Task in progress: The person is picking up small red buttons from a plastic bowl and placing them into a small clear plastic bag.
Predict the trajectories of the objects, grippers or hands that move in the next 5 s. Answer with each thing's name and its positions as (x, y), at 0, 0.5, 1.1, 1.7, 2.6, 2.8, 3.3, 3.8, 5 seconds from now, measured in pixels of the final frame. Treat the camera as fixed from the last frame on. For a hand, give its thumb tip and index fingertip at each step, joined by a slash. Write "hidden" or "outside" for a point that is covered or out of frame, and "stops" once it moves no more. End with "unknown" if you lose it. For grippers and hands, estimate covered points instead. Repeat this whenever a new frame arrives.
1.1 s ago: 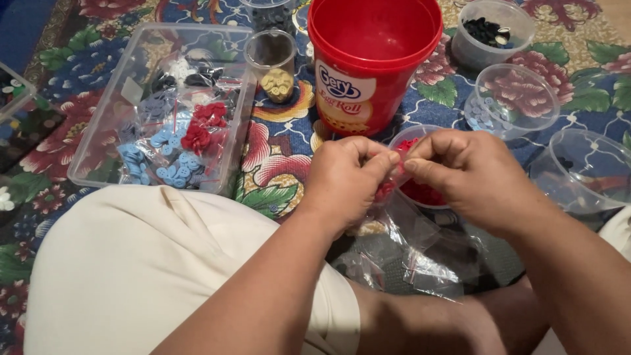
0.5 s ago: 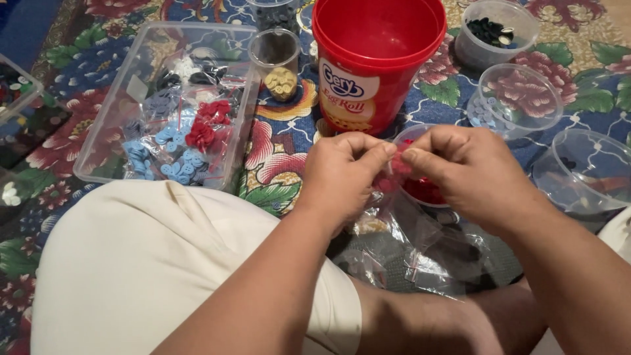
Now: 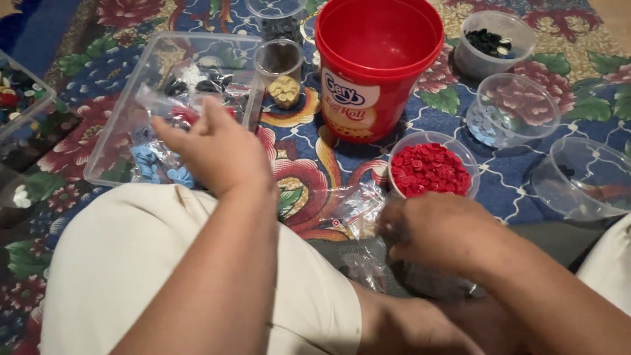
small clear zip bag: hidden hidden (396, 159) (385, 151) (392, 164) (386, 170) (390, 166) (397, 172) (373, 177)
left hand: (205, 105)/(151, 122) (368, 233)/(368, 228) (389, 173)/(388, 183) (384, 167)/(384, 175) (383, 171)/(376, 179) (381, 178)/(376, 179) (384, 168)/(380, 134) (409, 185)/(398, 143) (391, 188)/(376, 161)
right hand: (403, 256)/(389, 234) (393, 241)/(396, 236) (400, 178)/(401, 146) (416, 153)/(425, 129) (411, 166)/(407, 180) (389, 173)/(400, 180) (414, 176)/(400, 166) (424, 170)/(422, 162) (426, 161)/(423, 168)

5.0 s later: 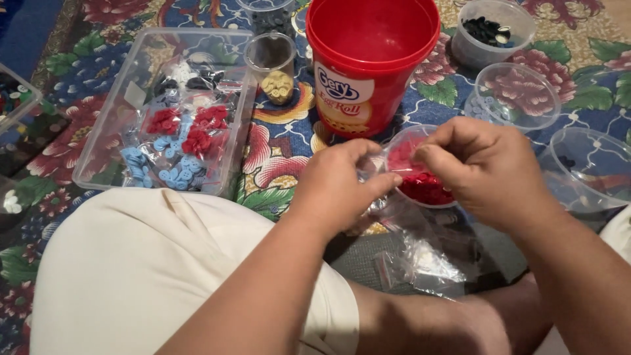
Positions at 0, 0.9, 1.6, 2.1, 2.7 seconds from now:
small clear zip bag: (373, 172) (372, 200) (353, 172) (378, 164) (383, 171)
pinch of small red buttons: hidden hidden (412, 160) (396, 155) hidden
left hand: (391, 183)/(376, 155) (395, 153)/(402, 185) (366, 165)/(352, 134) (386, 179)/(374, 147) (397, 183)/(392, 163)
right hand: (427, 154)/(424, 161) (409, 191)/(405, 187) (419, 176)/(414, 152) (409, 153)/(401, 151) (404, 169)/(390, 159)

